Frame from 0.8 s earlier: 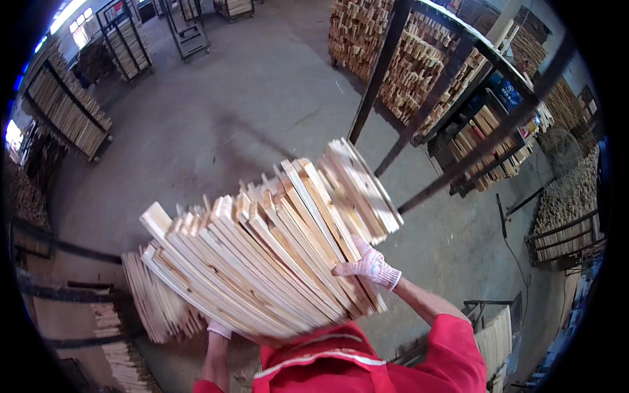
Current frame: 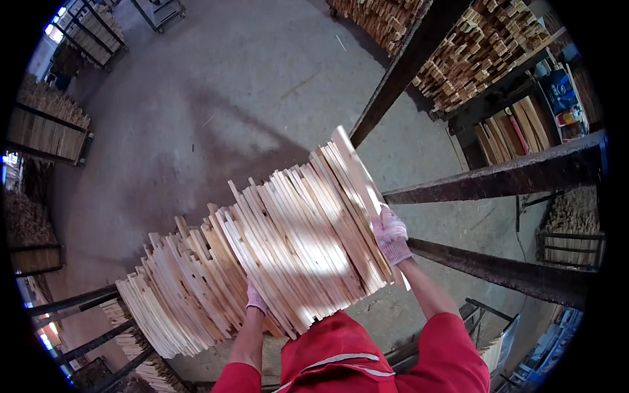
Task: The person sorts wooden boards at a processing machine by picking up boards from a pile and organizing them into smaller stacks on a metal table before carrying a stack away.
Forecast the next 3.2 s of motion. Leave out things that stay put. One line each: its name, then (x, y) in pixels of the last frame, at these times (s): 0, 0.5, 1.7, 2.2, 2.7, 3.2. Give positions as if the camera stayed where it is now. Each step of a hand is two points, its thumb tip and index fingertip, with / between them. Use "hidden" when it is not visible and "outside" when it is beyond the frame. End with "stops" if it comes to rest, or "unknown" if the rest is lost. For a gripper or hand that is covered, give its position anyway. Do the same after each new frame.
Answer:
single pale wooden board: (371, 204) (346, 217) hidden hidden hidden hidden
left hand: (250, 272)/(265, 269) (257, 270)/(267, 275) (266, 272)/(265, 263) (275, 289)/(277, 292) (276, 292)/(256, 289) (311, 312)/(304, 295)
right hand: (374, 219)/(380, 217) (347, 228)/(354, 225) (335, 378)/(335, 378) (293, 391)/(292, 388) (363, 383)/(361, 381) (364, 383)/(360, 384)

